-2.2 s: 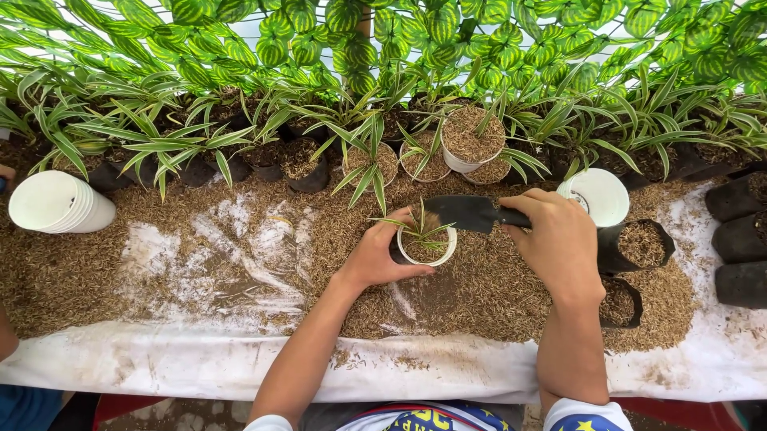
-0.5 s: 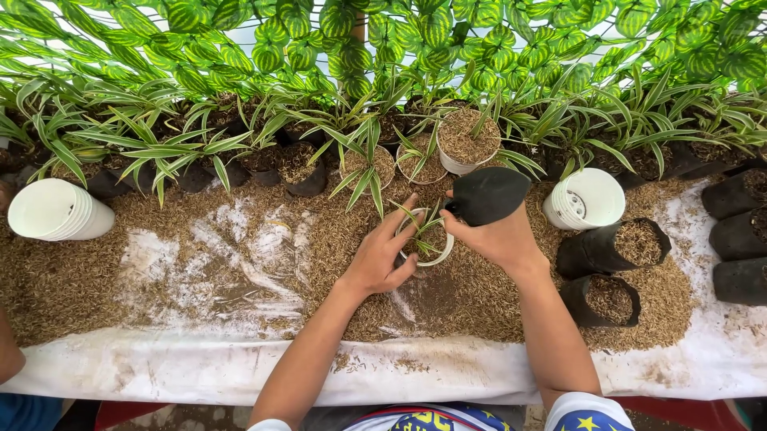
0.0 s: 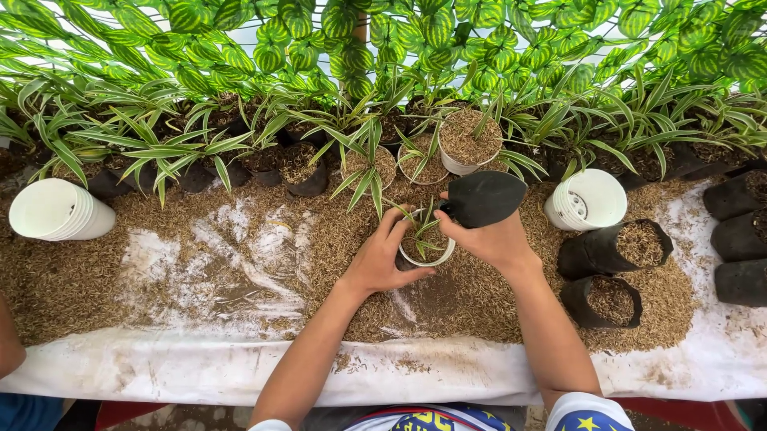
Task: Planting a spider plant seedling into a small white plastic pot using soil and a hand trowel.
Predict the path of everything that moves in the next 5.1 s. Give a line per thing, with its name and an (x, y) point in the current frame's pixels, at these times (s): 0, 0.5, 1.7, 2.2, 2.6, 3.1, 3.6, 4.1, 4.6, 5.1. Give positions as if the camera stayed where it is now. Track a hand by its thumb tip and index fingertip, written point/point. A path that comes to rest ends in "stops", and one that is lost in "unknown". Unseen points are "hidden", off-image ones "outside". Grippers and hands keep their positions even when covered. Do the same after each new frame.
black hand trowel: (479, 200) (487, 201) (473, 201) (484, 202) (484, 203) (490, 199) (529, 192) (520, 199) (507, 241) (487, 228)
left hand: (436, 274)/(420, 227) (435, 268)/(424, 226) (433, 269)/(423, 220) (437, 267)/(419, 219) (433, 270)/(416, 248) (433, 267)/(423, 241) (432, 268)/(422, 242) (422, 274)/(425, 250) (421, 278)/(421, 232) (430, 280)/(420, 227)
right hand: (435, 206)/(449, 216) (451, 209)/(472, 231) (434, 208)/(435, 202) (448, 206)/(457, 218) (442, 213)/(469, 234) (452, 207)/(468, 230) (475, 202)/(477, 203) (532, 235)/(541, 229) (546, 261)/(539, 247) (509, 256)/(508, 241)

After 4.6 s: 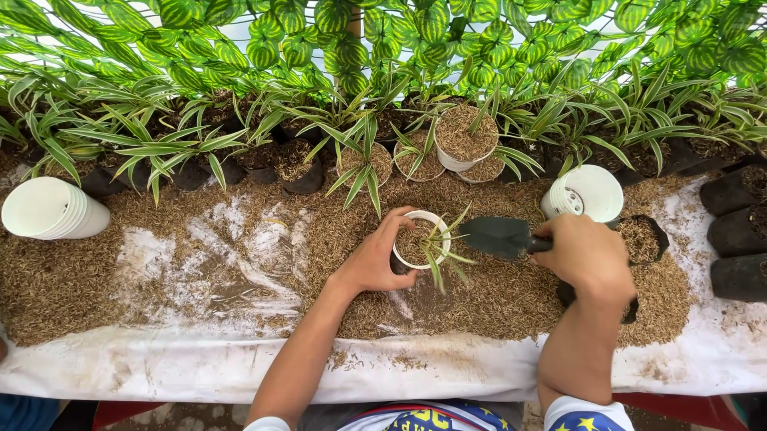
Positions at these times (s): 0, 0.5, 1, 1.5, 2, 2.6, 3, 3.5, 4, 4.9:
black hand trowel: (503, 238) (483, 225) (465, 220) (477, 214) (472, 197) (560, 163) (475, 202) (473, 194) (477, 184) (456, 199)
left hand: (417, 276)/(417, 229) (427, 277)/(416, 225) (426, 276)/(415, 236) (415, 261)/(409, 259) (417, 266)/(416, 267) (424, 264)/(430, 251) (421, 255)/(422, 249) (434, 277)/(415, 230) (433, 279)/(417, 212) (432, 276)/(411, 210)
right hand: (542, 258)/(535, 244) (505, 253)/(505, 239) (477, 236)/(474, 224) (506, 230)/(498, 209) (507, 215)/(499, 188) (490, 199)/(493, 178) (448, 237)/(441, 219) (436, 218)/(445, 216) (433, 207)/(438, 203) (416, 216)/(415, 212)

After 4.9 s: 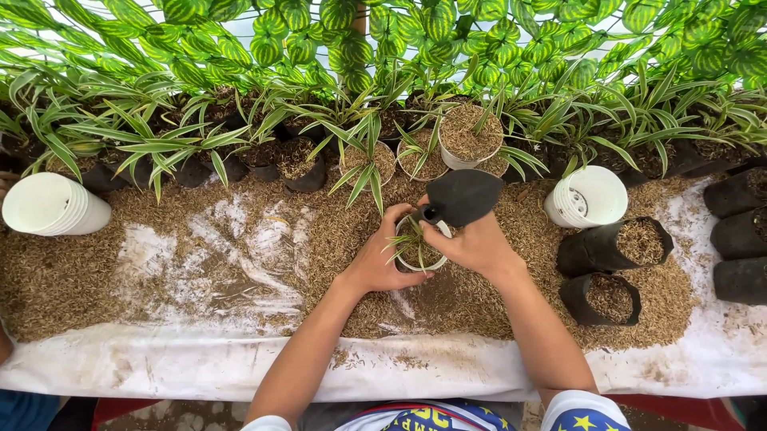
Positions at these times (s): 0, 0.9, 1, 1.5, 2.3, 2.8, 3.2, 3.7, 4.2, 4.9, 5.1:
right hand: (419, 216)/(418, 212) (435, 237)/(451, 237) (430, 236)/(451, 236) (431, 211)/(448, 225) (429, 209)/(443, 213) (434, 212)/(438, 200) (427, 212)/(434, 203) (424, 213)/(438, 207) (428, 210)/(431, 201) (426, 214)/(434, 203) (426, 215)/(435, 208)

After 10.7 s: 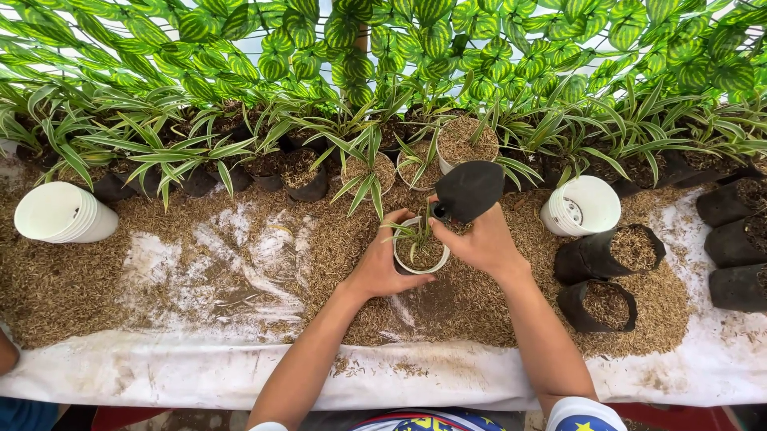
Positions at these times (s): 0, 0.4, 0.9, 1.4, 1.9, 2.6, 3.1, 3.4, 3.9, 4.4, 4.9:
black hand trowel: (466, 193) (520, 188) (454, 190) (463, 196) (503, 170) (480, 235) (454, 223) (479, 215) (480, 225) (485, 224) (500, 178)
small white pot with spider plant seedling: (421, 247) (421, 246) (421, 248) (424, 249) (423, 249) (427, 271) (427, 266) (422, 250) stops
left hand: (435, 280)/(409, 213) (438, 282)/(420, 227) (430, 287)/(412, 215) (433, 289)/(418, 214) (437, 286)/(431, 228) (421, 313)/(428, 246) (424, 304)/(429, 239) (427, 291)/(411, 232) (429, 295)/(411, 233) (433, 294)/(417, 223) (431, 294)/(420, 222)
right hand: (425, 211)/(436, 212) (468, 208)/(463, 190) (426, 221)/(431, 213) (425, 216)/(426, 208) (483, 213)/(486, 200) (514, 252)/(507, 238) (473, 236)/(462, 223) (514, 225)/(502, 206) (517, 233)/(503, 214) (526, 232)/(513, 212) (538, 202)/(532, 179)

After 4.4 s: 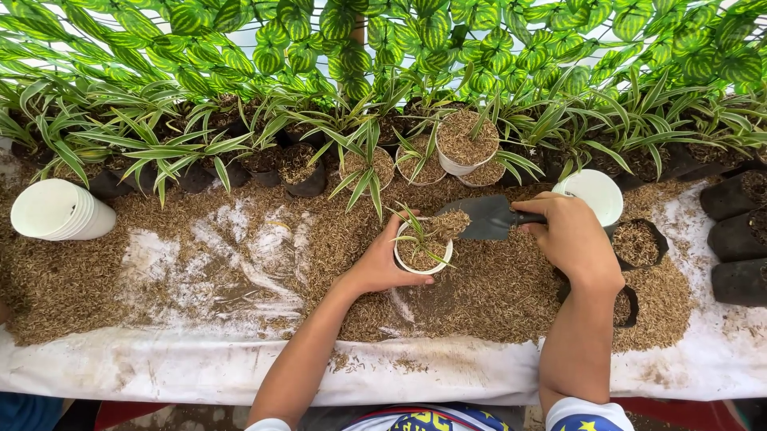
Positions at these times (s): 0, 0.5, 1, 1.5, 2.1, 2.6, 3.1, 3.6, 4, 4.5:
black hand trowel: (485, 219) (501, 173) (505, 202) (491, 203) (476, 206) (474, 211) (472, 199) (466, 206) (458, 211) (465, 201)
right hand: (527, 227)/(514, 206) (539, 197)/(533, 173) (459, 230)/(454, 207) (446, 233)/(450, 223) (433, 223)/(442, 225) (441, 232)/(459, 239) (438, 224)/(445, 226) (423, 217)/(441, 229) (412, 229)/(432, 240) (430, 219)/(452, 229)

